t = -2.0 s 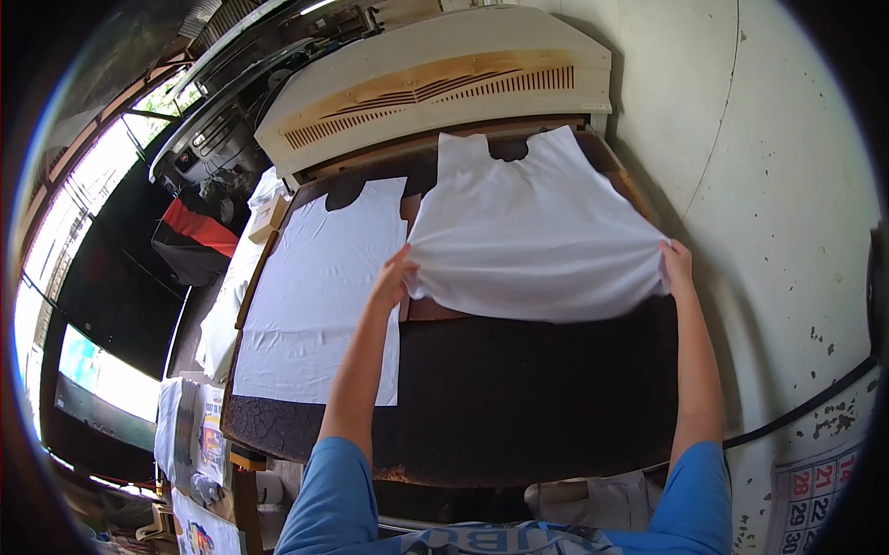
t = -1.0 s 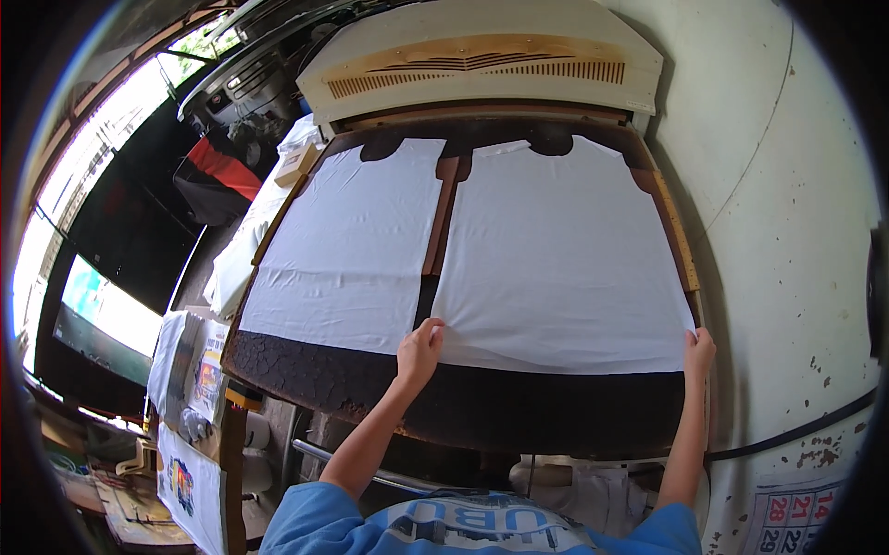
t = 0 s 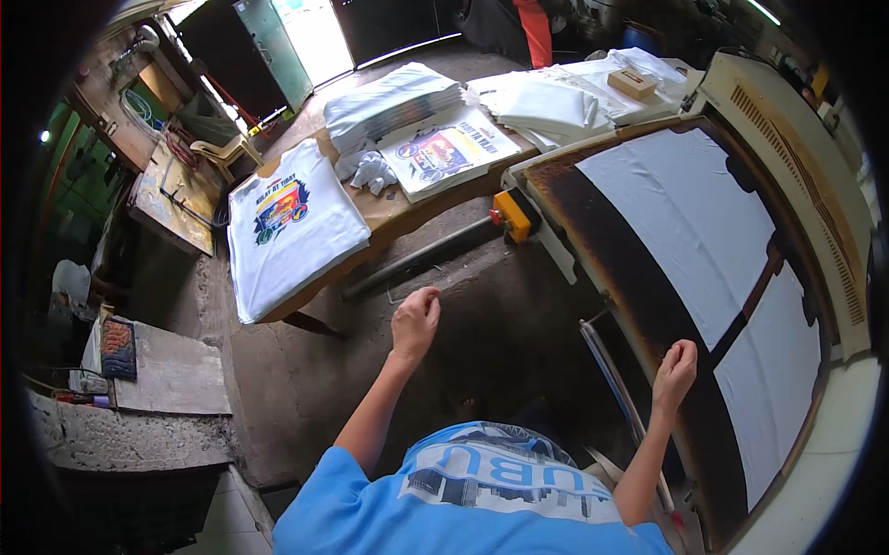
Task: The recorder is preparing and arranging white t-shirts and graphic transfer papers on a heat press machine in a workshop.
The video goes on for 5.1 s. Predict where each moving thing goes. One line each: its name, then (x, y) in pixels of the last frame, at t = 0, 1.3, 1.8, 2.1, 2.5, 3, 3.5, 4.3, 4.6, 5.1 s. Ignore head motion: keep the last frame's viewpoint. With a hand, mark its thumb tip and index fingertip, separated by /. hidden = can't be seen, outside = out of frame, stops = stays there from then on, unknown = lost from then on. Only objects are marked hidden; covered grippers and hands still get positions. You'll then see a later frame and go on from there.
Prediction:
printed transfer paper sheet: (447, 150) (448, 146) (487, 80) (533, 71) (628, 91) (729, 183) (709, 204) stops
left hand: (439, 299)/(439, 291) (426, 195)/(423, 195) (463, 86)/(463, 85) (494, 39)/(495, 37) (602, 24)/(606, 24) (666, 156)/(663, 160) (660, 184)/(658, 179) (654, 182)/(658, 179) (653, 184)/(657, 179) (649, 164)/(644, 163)
right hand: (681, 348)/(681, 351) (613, 172)/(610, 167) (511, 151)/(491, 171) (578, 127)/(552, 124) (669, 132)/(664, 130) (737, 242)/(733, 246) (721, 265)/(722, 265) (721, 266)/(729, 268) (719, 267)/(727, 271) (724, 272)/(731, 277)

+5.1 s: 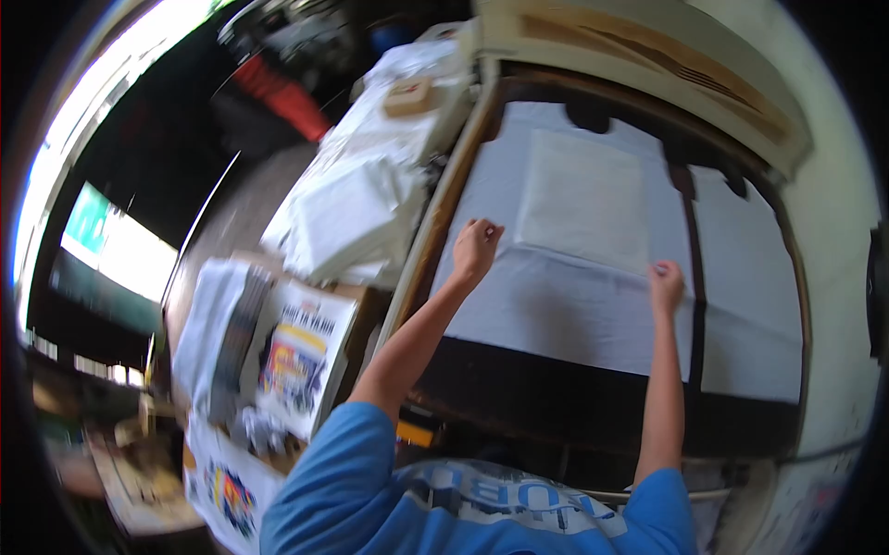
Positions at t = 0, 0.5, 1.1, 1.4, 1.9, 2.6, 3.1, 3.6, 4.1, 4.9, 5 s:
printed transfer paper sheet: (299, 358) (302, 355) (298, 355) (303, 354) (482, 480) (703, 441) (789, 312) (757, 270) (759, 255) (752, 264) (752, 265)
left hand: (497, 231)/(490, 233) (329, 414)/(319, 405) (313, 406)/(311, 399) (288, 388)/(285, 386) (537, 543)/(532, 531) (752, 446)/(747, 435) (803, 317)/(797, 311) (734, 295)/(734, 282) (742, 292)/(741, 274) (722, 295)/(722, 282) (722, 295)/(722, 282)
right hand: (652, 268)/(662, 266) (672, 396)/(675, 391) (574, 458)/(576, 453) (596, 485)/(598, 480) (603, 538)/(578, 528) (734, 477)/(683, 476) (815, 344)/(810, 316) (783, 298)/(786, 292) (778, 301)/(780, 293) (779, 308)/(781, 299) (779, 308)/(781, 299)

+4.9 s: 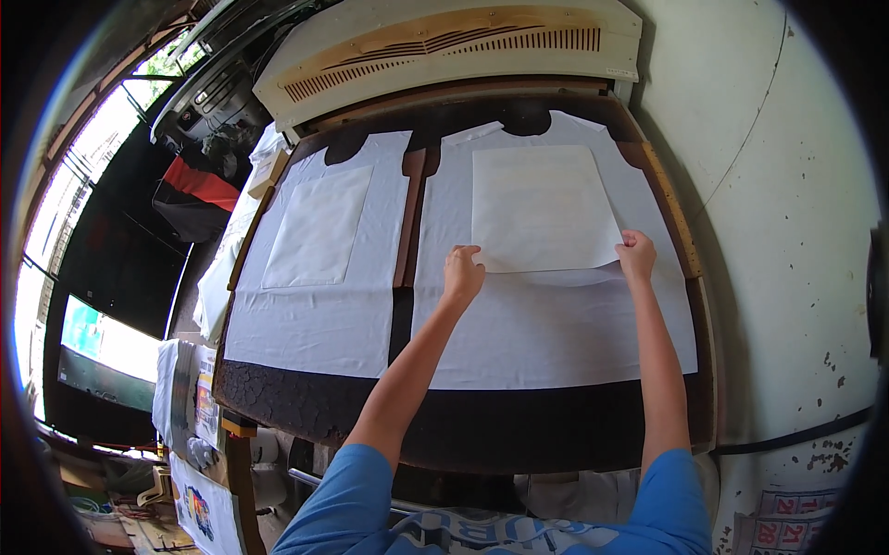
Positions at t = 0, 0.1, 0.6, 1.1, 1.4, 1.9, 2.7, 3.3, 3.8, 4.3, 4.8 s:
white t-shirt panel: (549, 282) (549, 282) (549, 282) (549, 280) (547, 278) (545, 279) (537, 258) stops
dark sliding heat press tray with metal handle: (438, 275) (438, 275) (438, 275) (438, 275) (438, 275) (438, 275) (438, 275) (438, 275) (412, 279) (412, 268) (418, 244)
left hand: (475, 267)/(477, 250) (474, 266)/(477, 251) (475, 268)/(477, 255) (416, 375)/(406, 375) (420, 370)/(413, 371) (413, 369)/(404, 365) (503, 288)/(485, 250) (416, 374)/(404, 344) (317, 455)/(317, 450) (324, 457)/(323, 453) (331, 408)/(328, 405)
right hand: (622, 246)/(625, 233) (622, 246)/(625, 233) (619, 247)/(620, 233) (684, 352)/(692, 354) (684, 350)/(690, 351) (684, 356)/(690, 353) (595, 272)/(610, 257) (557, 323)/(567, 304) (424, 480)/(420, 475) (434, 477)/(431, 472) (442, 422)/(439, 415)

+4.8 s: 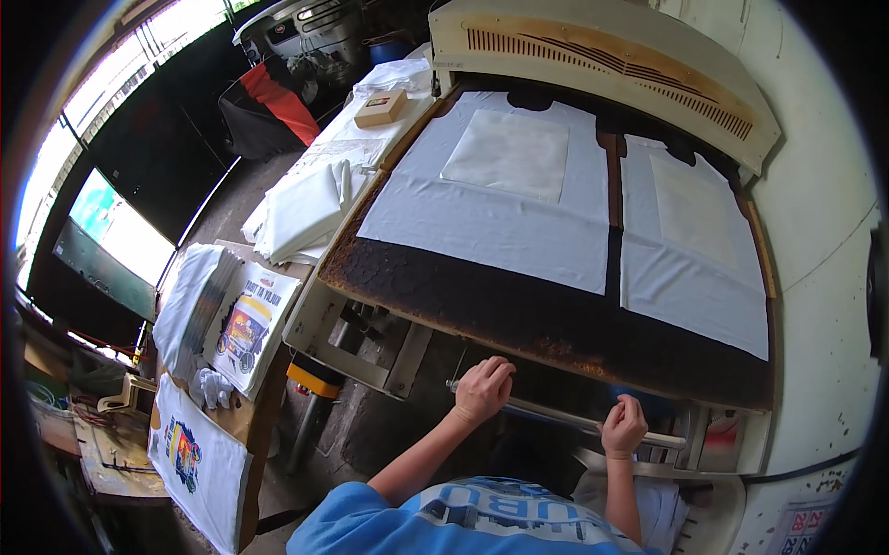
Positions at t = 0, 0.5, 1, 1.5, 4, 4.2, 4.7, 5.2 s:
dark sliding heat press tray with metal handle: (590, 233) (593, 198) (596, 174) (566, 153) hidden hidden hidden hidden
left hand: (508, 375)/(510, 371) (808, 390)/(829, 375) (735, 151)/(784, 146) (525, 99)/(537, 99) (433, 295)/(421, 294) (434, 292)/(422, 293) (436, 284)/(419, 294) (434, 146)/(422, 143)
right hand: (623, 405)/(622, 398) (636, 300)/(633, 296) (607, 233)/(606, 235) (608, 180)/(607, 180) unknown

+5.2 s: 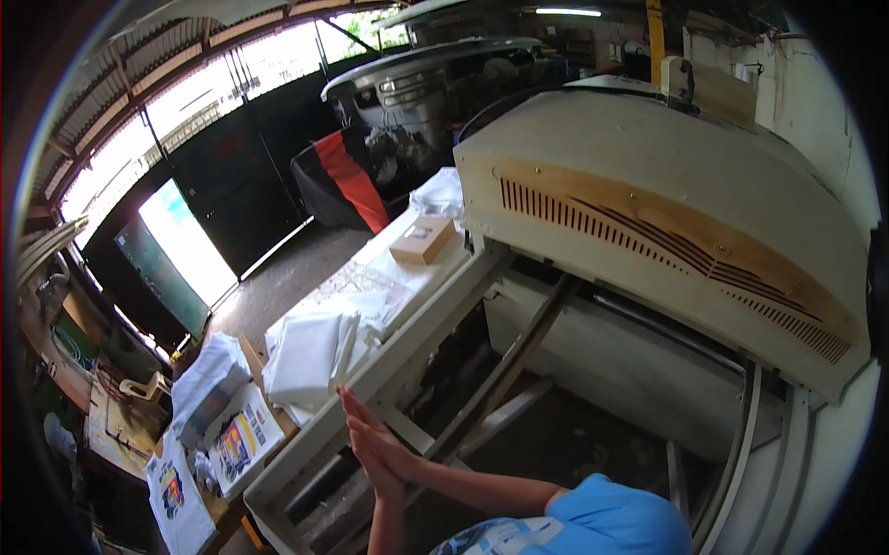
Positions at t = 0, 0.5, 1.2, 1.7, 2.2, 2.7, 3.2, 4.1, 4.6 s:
left hand: (354, 447)/(357, 420) (361, 546)/(382, 539) outside/(351, 551) outside outside unknown
right hand: (362, 432)/(348, 407) (484, 484)/(492, 497) (445, 513)/(459, 521) outside outside (272, 494)/(283, 496) (266, 497)/(287, 491) outside/(178, 554) (173, 529)/(169, 525)

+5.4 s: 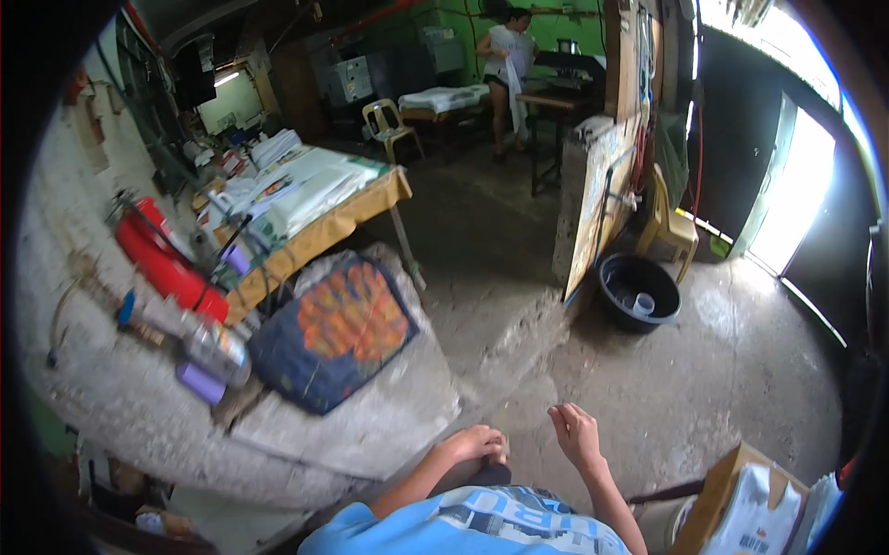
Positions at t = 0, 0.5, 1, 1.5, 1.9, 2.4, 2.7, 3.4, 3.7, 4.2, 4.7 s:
left hand: (499, 451)/(499, 440) (512, 303)/(516, 305) (441, 174)/(441, 171) (353, 146)/(341, 140) (340, 185)/(327, 185) (341, 173)/(331, 175) (370, 167)/(359, 169) (448, 195)/(449, 203) (510, 210)/(514, 214) (514, 229)/(516, 236) (534, 253)/(537, 258)
right hand: (554, 413)/(558, 416) (507, 251)/(508, 259) (486, 157)/(486, 165) (441, 148)/(442, 152) (410, 143)/(413, 147) (339, 129)/(333, 129) (322, 160)/(310, 160) (323, 198)/(312, 203) (299, 186)/(288, 187) (314, 205)/(305, 208) (306, 221)/(303, 220)

